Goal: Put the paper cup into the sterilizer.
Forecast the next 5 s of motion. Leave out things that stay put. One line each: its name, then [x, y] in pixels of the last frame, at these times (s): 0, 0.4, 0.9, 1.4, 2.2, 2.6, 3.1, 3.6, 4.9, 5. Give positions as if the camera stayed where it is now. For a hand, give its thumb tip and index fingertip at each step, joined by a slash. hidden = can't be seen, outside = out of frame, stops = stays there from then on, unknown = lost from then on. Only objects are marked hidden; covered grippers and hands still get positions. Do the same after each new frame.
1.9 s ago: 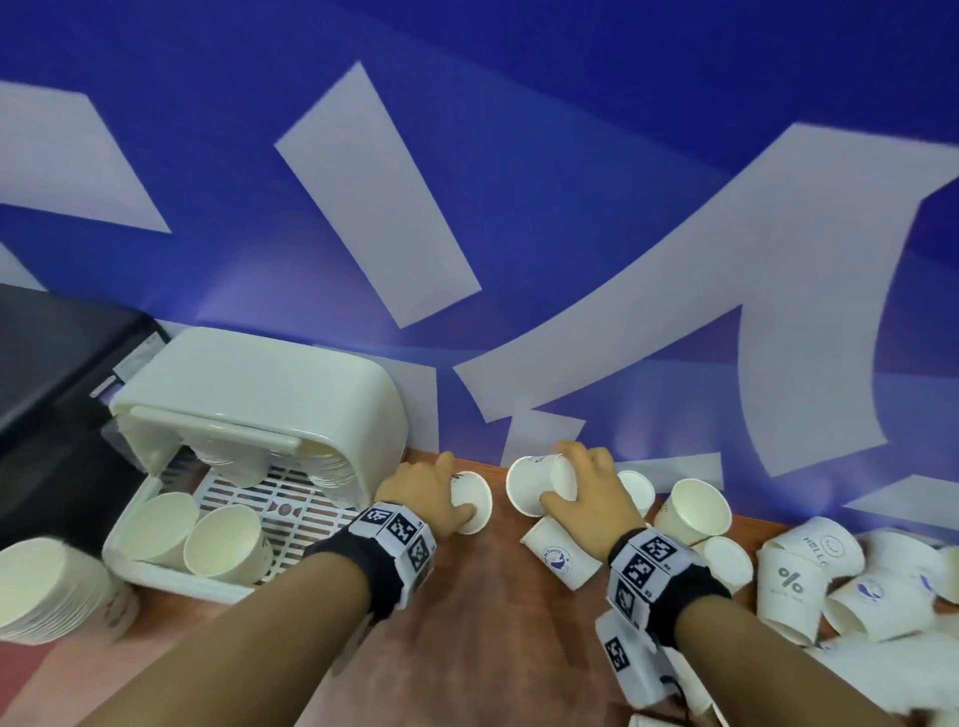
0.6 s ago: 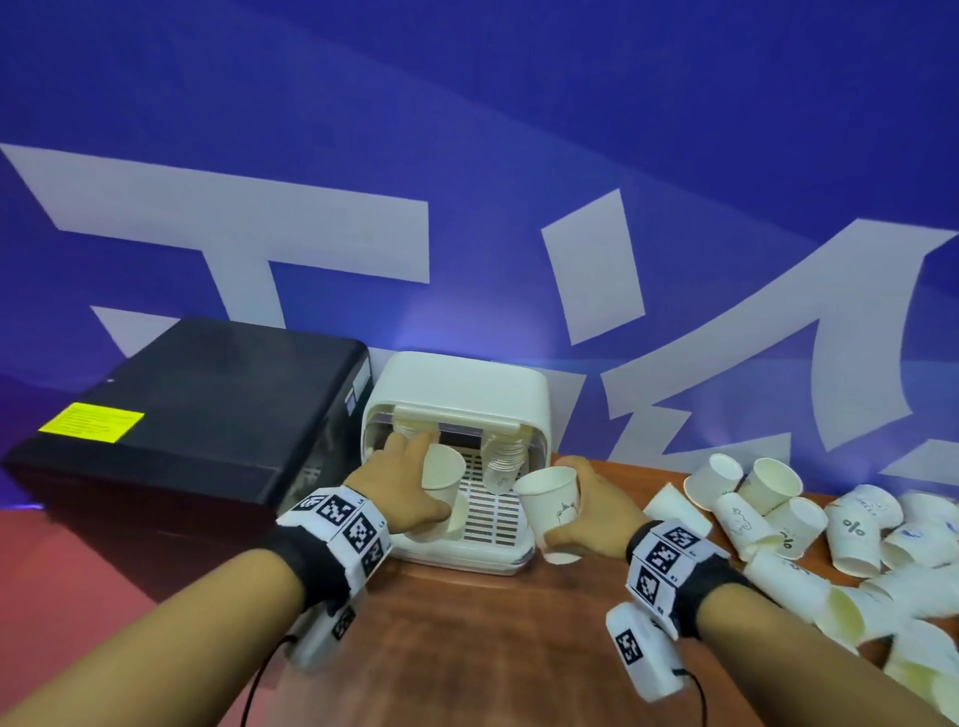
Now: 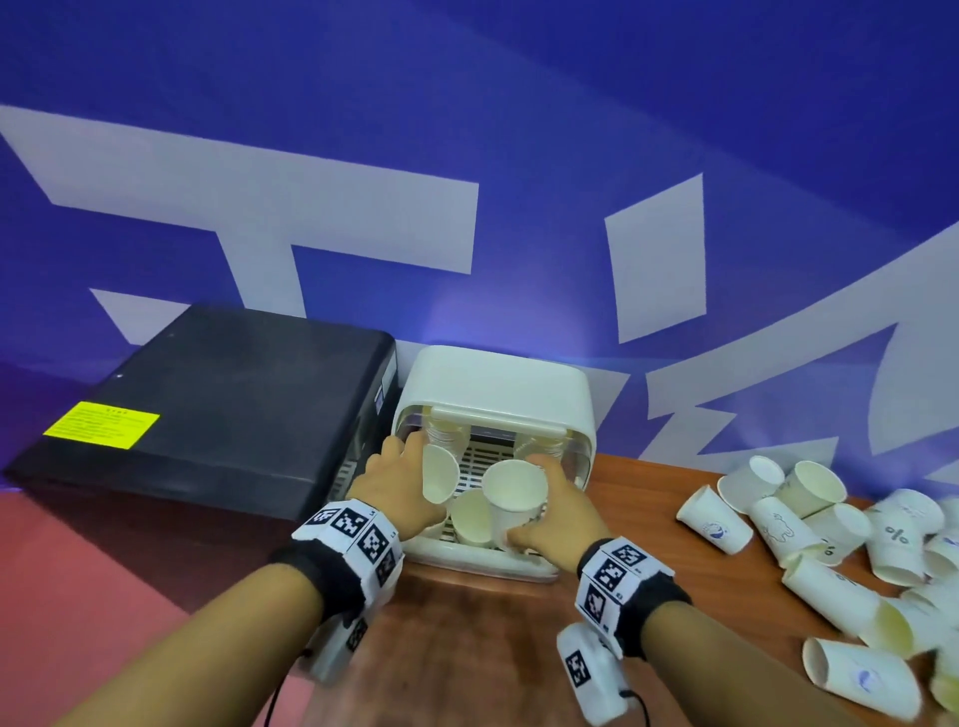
white paper cup: [436, 477] [434, 485] [434, 498] [432, 501] stops
white paper cup: [514, 499] [487, 497] [480, 514] stops
paper cup with percent sign: hidden hidden hidden hidden outside outside outside outside [703, 630] [687, 622]
white printed paper cup: hidden hidden hidden hidden hidden outside outside outside [863, 697] [841, 670]
left hand: [446, 511]/[426, 447] [438, 523]/[422, 454] [439, 528]/[424, 458] [471, 499]/[456, 446] [751, 647]/[717, 594] [816, 702]/[773, 645] outside outside [755, 695]/[693, 576] [736, 685]/[675, 573]
right hand: [507, 537]/[522, 461] [483, 526]/[496, 470] [475, 539]/[496, 487] [506, 529]/[523, 479] [805, 651]/[794, 610] [917, 710]/[893, 659] outside outside [821, 699]/[804, 590] [806, 680]/[788, 577]

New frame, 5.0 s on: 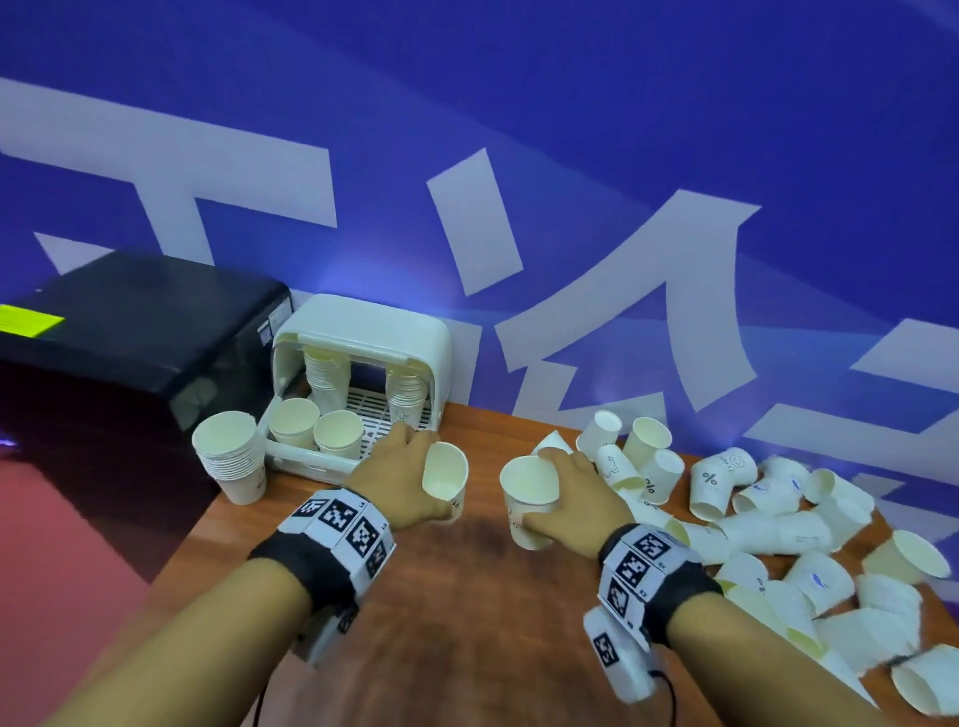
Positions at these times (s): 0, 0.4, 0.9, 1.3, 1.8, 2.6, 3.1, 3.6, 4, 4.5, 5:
paper cup with percent sign: [444, 478] [387, 444] [286, 390] [283, 385] [302, 401] [296, 411] stops
white printed paper cup: [530, 499] [477, 470] [349, 421] [342, 407] [343, 411] [339, 428] stops
paper cup with blue whale: [638, 580] [638, 580] [638, 580] [638, 580] [638, 580] [638, 580] [638, 580] [638, 580] [638, 580] [638, 580] [659, 590]
white printed paper cup: outside outside outside outside outside outside outside outside outside outside [714, 682]
left hand: [455, 510]/[439, 441] [395, 468]/[388, 403] [274, 409]/[286, 349] [273, 400]/[285, 346] [287, 414]/[303, 367] [298, 389]/[305, 358] [363, 432]/[372, 398] [526, 576]/[521, 527] [595, 622]/[591, 573] [657, 616]/[647, 564] [673, 617]/[673, 551]
right hand: [519, 516]/[534, 455] [472, 491]/[484, 428] [339, 441]/[373, 397] [331, 421]/[364, 371] [333, 424]/[356, 377] [338, 426]/[359, 390] [408, 465]/[425, 425] [598, 597]/[601, 548] outside/[686, 677] outside/[693, 726] [721, 710]/[694, 636]

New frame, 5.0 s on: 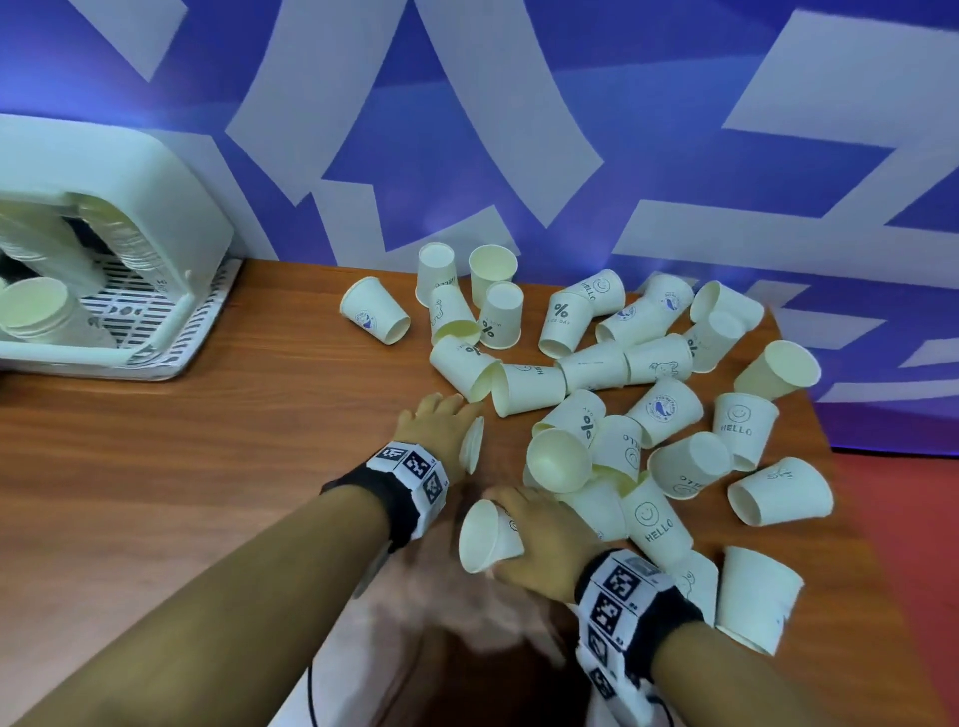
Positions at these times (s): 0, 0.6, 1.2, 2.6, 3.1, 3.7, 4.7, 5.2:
paper cup with blue whale: [469, 444] [426, 431] [148, 337] outside outside outside outside outside
white printed paper cup: [490, 537] [469, 528] [201, 426] outside outside outside [15, 293] [25, 300]
left hand: [469, 472]/[485, 401] [425, 461]/[423, 393] [100, 394]/[106, 283] outside outside outside outside [225, 307]/[243, 282]
right hand: [489, 564]/[481, 491] [461, 550]/[467, 469] [206, 457]/[247, 343] outside/[25, 253] outside outside [53, 312]/[86, 303] [306, 331]/[320, 322]

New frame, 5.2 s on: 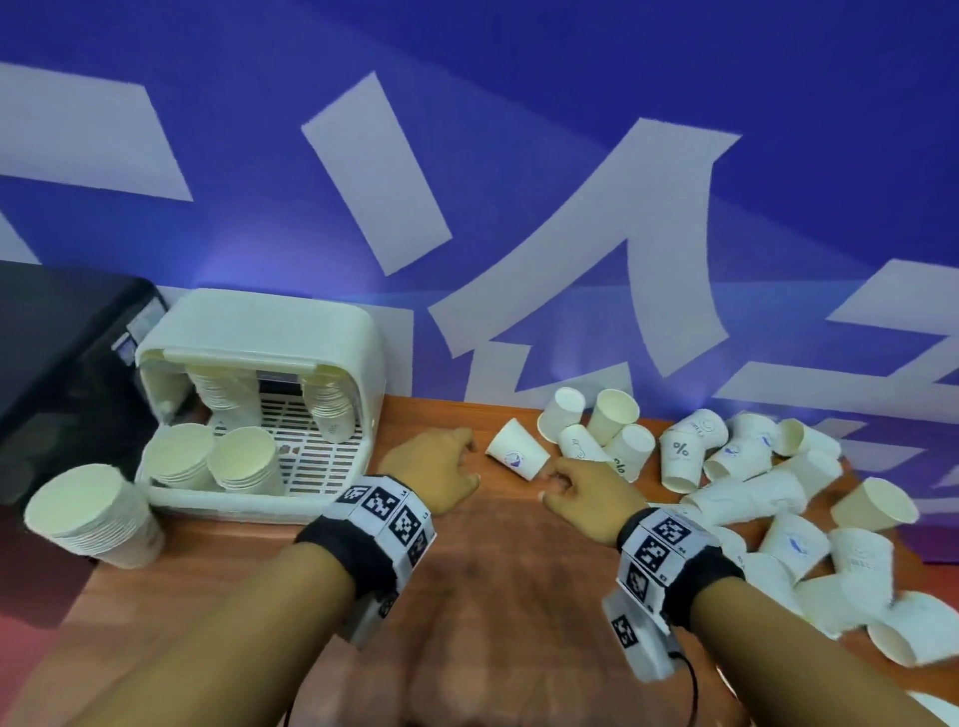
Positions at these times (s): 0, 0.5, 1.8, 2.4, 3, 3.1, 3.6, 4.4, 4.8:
paper cup with blue whale: [517, 450] [526, 449] [514, 467] [510, 443] [370, 465] [328, 471] [189, 456] [173, 418] [195, 428]
paper cup with animal drawing: [583, 447] [583, 447] [576, 439] [578, 431] [461, 482] [426, 485] [316, 456] [231, 437] [242, 438]
left hand: [480, 474]/[478, 446] [544, 465]/[534, 425] [516, 468]/[510, 428] [543, 464]/[517, 402] [375, 490]/[359, 421] [315, 503]/[311, 430] [134, 507]/[152, 414] [125, 444]/[140, 373] [162, 445]/[179, 382]
right hand: [538, 491]/[537, 480] [623, 461]/[620, 437] [569, 457]/[587, 426] [582, 450]/[595, 407] [449, 509]/[477, 441] [403, 515]/[437, 439] [287, 495]/[335, 410] [192, 464]/[232, 386] [206, 455]/[241, 387]

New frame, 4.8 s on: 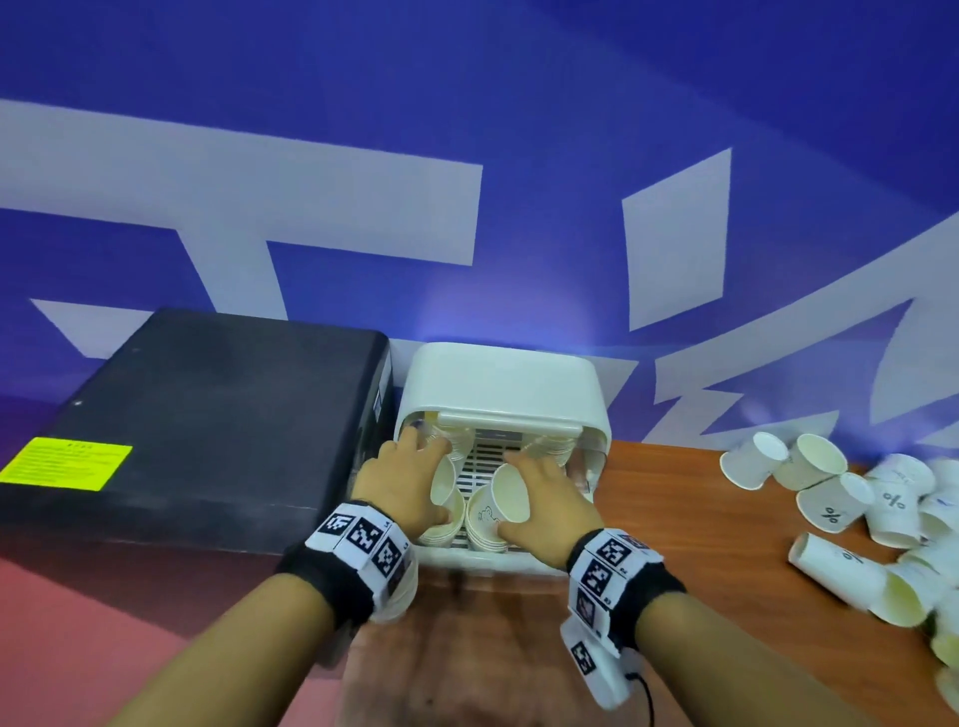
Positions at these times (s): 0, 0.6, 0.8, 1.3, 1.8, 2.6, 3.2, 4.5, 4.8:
paper cup with blue whale: [442, 484] [443, 505] [440, 505] stops
paper cup with percent sign: [838, 570] [838, 570] [838, 570] [838, 570] [838, 570] [838, 570] [868, 575] [863, 513] [835, 508]
white printed paper cup: [908, 592] [908, 592] [908, 592] [908, 592] [908, 592] [908, 592] [915, 592] outside outside
left hand: [453, 514]/[448, 444] [448, 513]/[445, 453] [469, 501]/[465, 457] [617, 536]/[609, 514] [880, 639]/[859, 618] [877, 567]/[857, 536] [884, 586]/[872, 534] [906, 556]/[844, 482] [874, 549]/[813, 463]
right hand: [495, 524]/[506, 449] [499, 529]/[513, 461] [525, 531]/[533, 477] [683, 581]/[672, 564] [947, 663]/[925, 649] outside [946, 597]/[894, 549] outside outside/[941, 512]

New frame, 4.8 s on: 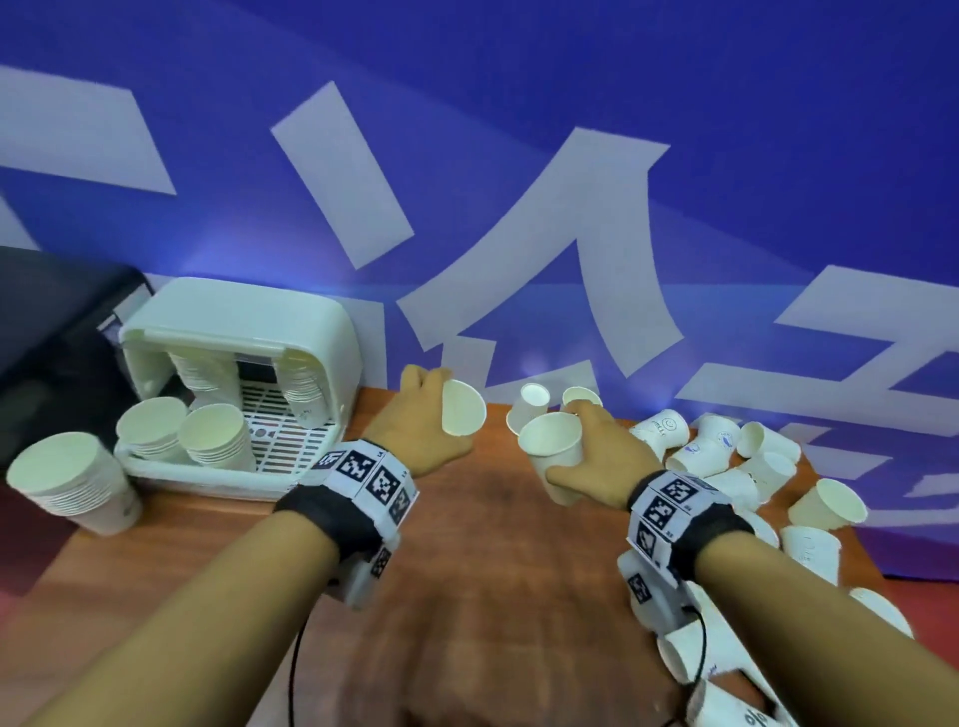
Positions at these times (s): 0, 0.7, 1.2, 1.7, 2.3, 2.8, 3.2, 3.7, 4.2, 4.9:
paper cup with percent sign: [462, 409] [345, 418] [232, 398] [140, 384] [161, 406] [167, 419] [162, 419] stops
white printed paper cup: [554, 453] [461, 447] [348, 431] [232, 412] [214, 413] [210, 428] stops
left hand: [473, 438]/[449, 371] [349, 458]/[330, 381] [203, 429]/[211, 354] [103, 414]/[106, 339] [124, 427]/[128, 372] [126, 429]/[143, 372] [116, 379]/[137, 356] [230, 393]/[244, 383] [445, 455]/[444, 445] [523, 399]/[518, 372]
right hand: [542, 469]/[560, 417] [449, 475]/[470, 415] [320, 442]/[364, 401] [198, 434]/[246, 371] [172, 432]/[218, 378] [177, 436]/[226, 385] [205, 431]/[234, 409] [294, 442]/[311, 431] [517, 476]/[521, 464] [600, 417]/[610, 387]

